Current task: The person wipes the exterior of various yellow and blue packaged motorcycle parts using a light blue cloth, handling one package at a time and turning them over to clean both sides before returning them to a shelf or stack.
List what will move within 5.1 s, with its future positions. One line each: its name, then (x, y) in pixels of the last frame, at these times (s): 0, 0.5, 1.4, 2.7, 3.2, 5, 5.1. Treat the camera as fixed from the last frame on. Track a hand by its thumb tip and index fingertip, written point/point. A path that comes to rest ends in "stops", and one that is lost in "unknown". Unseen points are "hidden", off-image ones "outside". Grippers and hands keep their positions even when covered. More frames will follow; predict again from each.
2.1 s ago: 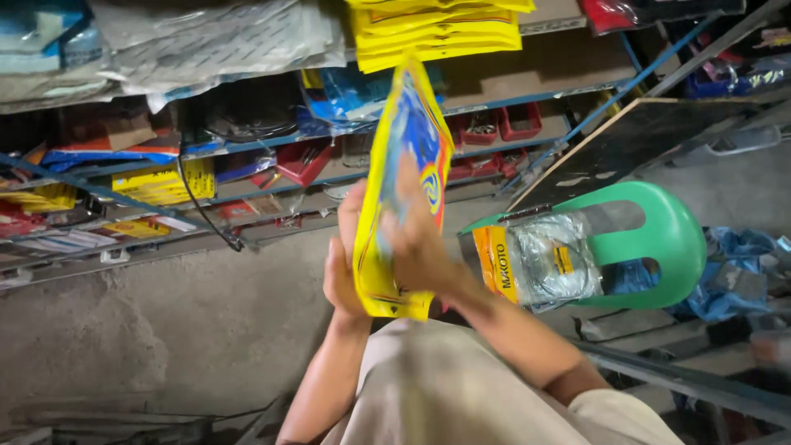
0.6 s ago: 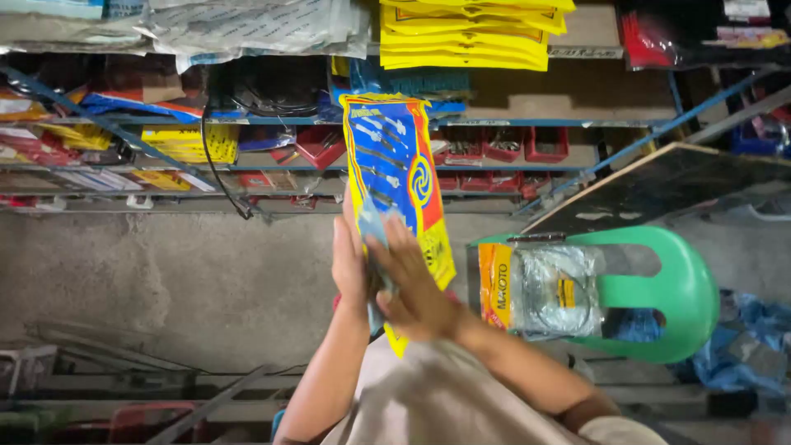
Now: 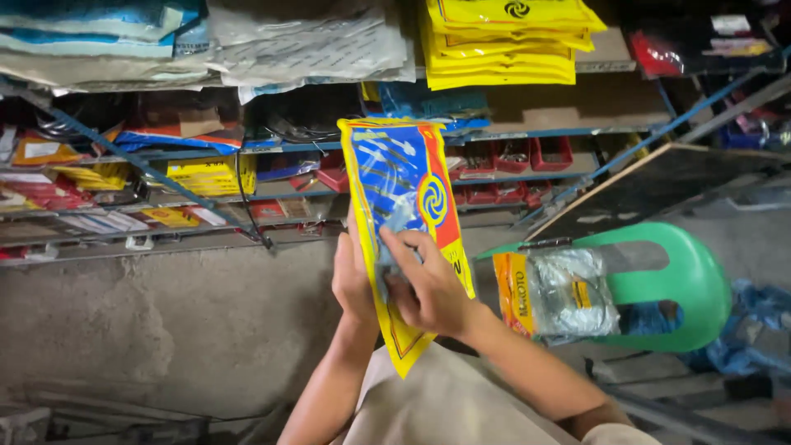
yellow and blue Mishiba cable package: (403, 229) (410, 224) (489, 195) (525, 199) (472, 225) (472, 226) (453, 211)
light blue cloth: (395, 241) (401, 250) (458, 171) (502, 205) (455, 202) (453, 190) (430, 227)
left hand: (374, 236)/(369, 220) (387, 236)/(372, 213) (456, 217)/(445, 181) (501, 224)/(492, 178) (425, 225)/(454, 207) (441, 242)/(439, 207) (402, 244)/(420, 210)
right hand: (389, 274)/(382, 229) (403, 295)/(396, 244) (466, 226)/(448, 181) (510, 209)/(487, 182) (465, 269)/(441, 201) (453, 220)/(444, 181) (435, 264)/(426, 218)

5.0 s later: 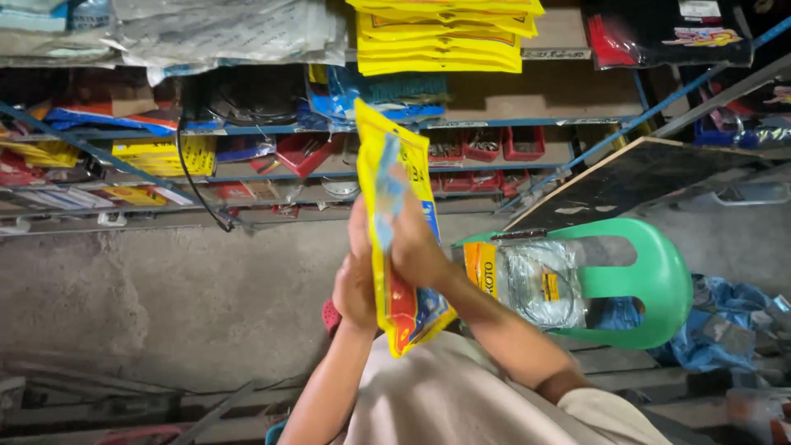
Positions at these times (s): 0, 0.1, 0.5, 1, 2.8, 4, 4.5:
yellow and blue Mishiba cable package: (400, 232) (373, 216) (321, 236) (339, 216) (356, 193) (378, 206) (309, 224)
light blue cloth: (389, 192) (356, 228) (323, 176) (329, 196) (304, 231) (365, 213) (319, 223)
left hand: (366, 245)/(368, 208) (313, 243)/(340, 209) (273, 273)/(303, 222) (283, 254)/(311, 228) (284, 207)/(319, 195) (325, 246)/(338, 214) (274, 243)/(294, 197)
right hand: (386, 223)/(381, 181) (358, 266)/(353, 218) (314, 213)/(316, 171) (323, 240)/(332, 190) (302, 274)/(308, 217) (372, 260)/(367, 206) (319, 251)/(318, 202)

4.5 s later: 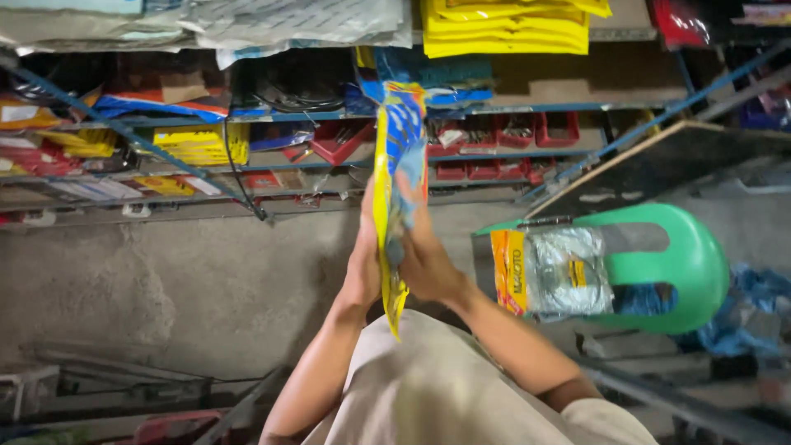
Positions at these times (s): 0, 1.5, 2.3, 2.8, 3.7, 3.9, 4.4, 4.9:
yellow and blue Mishiba cable package: (399, 198) (456, 177) (466, 165) (526, 168) (437, 192) (432, 193) (501, 205) (477, 169)
light blue cloth: (403, 198) (438, 183) (469, 125) (529, 127) (503, 204) (498, 204) (601, 195) (663, 127)
left hand: (369, 216)/(379, 172) (413, 169)/(414, 136) (437, 197)/(430, 120) (504, 210)/(471, 150) (485, 244)/(491, 208) (484, 249)/(489, 211) (470, 184)/(476, 148) (418, 198)/(415, 183)
right hand: (401, 226)/(403, 176) (449, 248)/(425, 195) (452, 160)/(462, 120) (513, 163)/(522, 119) (475, 207)/(482, 218) (487, 200)/(489, 203) (573, 207)/(572, 188) (689, 126)/(698, 98)

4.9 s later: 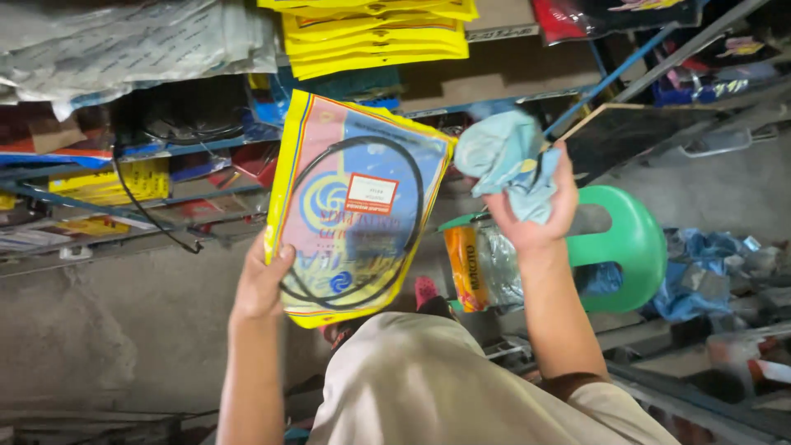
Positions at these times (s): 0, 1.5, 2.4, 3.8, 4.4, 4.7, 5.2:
yellow and blue Mishiba cable package: (356, 208) (356, 192) (296, 204) (335, 218) (339, 245) (345, 216) (317, 229)
light blue cloth: (509, 161) (313, 277) (300, 257) (290, 212) (312, 201) (337, 248) (307, 268)
left hand: (293, 247)/(290, 230) (309, 257)/(329, 248) (224, 275)/(239, 212) (261, 231)/(310, 215) (283, 261)/(296, 210) (291, 256)/(301, 222) (276, 259)/(269, 212)
right hand: (533, 158)/(535, 130) (343, 324)/(302, 253) (280, 283)/(305, 222) (289, 280)/(276, 218) (303, 254)/(285, 191) (341, 306)/(318, 257) (315, 326)/(290, 278)

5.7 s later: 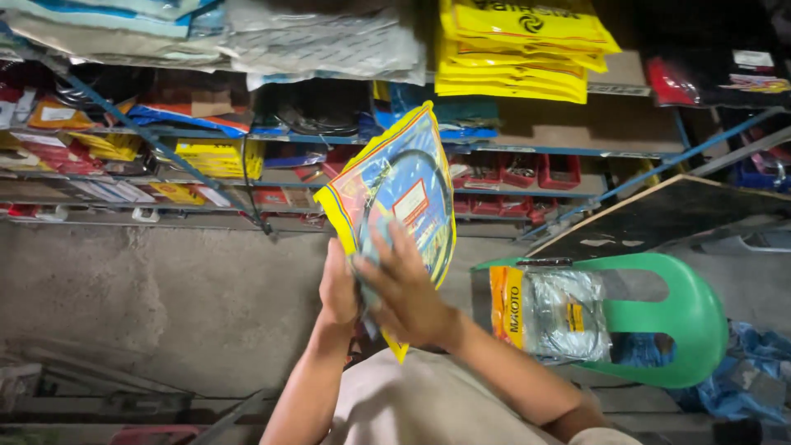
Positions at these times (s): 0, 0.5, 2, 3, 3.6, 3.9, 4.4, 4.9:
yellow and blue Mishiba cable package: (398, 216) (400, 222) (409, 243) (450, 236) (537, 212) (503, 229) (429, 222) (451, 229)
light blue cloth: (373, 253) (378, 251) (403, 244) (455, 218) (499, 232) (482, 200) (402, 222) (426, 225)
left hand: (329, 250)/(353, 237) (366, 245)/(370, 198) (387, 241)/(381, 209) (426, 218)/(441, 198) (511, 254)/(494, 191) (462, 269)/(459, 205) (392, 272)/(401, 225) (404, 298)/(426, 235)
right hand: (374, 297)/(362, 252) (368, 306)/(358, 250) (410, 305)/(398, 243) (443, 300)/(440, 244) (486, 273)/(496, 224) (477, 244)/(470, 195) (401, 271)/(399, 227) (426, 273)/(419, 224)

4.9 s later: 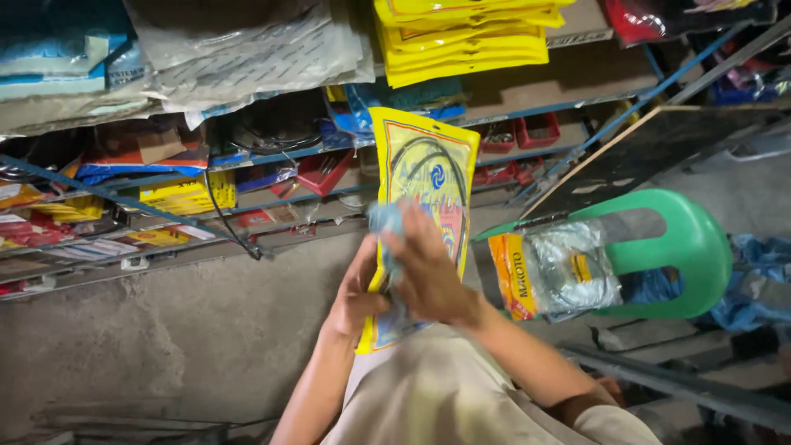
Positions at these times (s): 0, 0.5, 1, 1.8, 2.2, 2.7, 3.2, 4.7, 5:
yellow and blue Mishiba cable package: (417, 225) (495, 184) (484, 198) (379, 243) (413, 235) (512, 213) (490, 220) (515, 226) (539, 231)
light blue cloth: (388, 229) (463, 201) (458, 203) (376, 187) (422, 190) (497, 166) (454, 200) (510, 167) (523, 177)
left hand: (385, 307)/(393, 238) (475, 270)/(454, 199) (485, 269)/(455, 200) (384, 323)/(369, 235) (371, 282)/(396, 239) (474, 238)/(477, 202) (451, 246)/(444, 207) (478, 262)/(466, 217) (499, 234)/(491, 185)
right hand: (399, 278)/(380, 230) (484, 250)/(453, 207) (478, 244)/(448, 205) (369, 244)/(358, 191) (409, 245)/(411, 182) (486, 222)/(487, 163) (465, 252)/(437, 210) (504, 227)/(496, 169) (511, 218)/(505, 179)

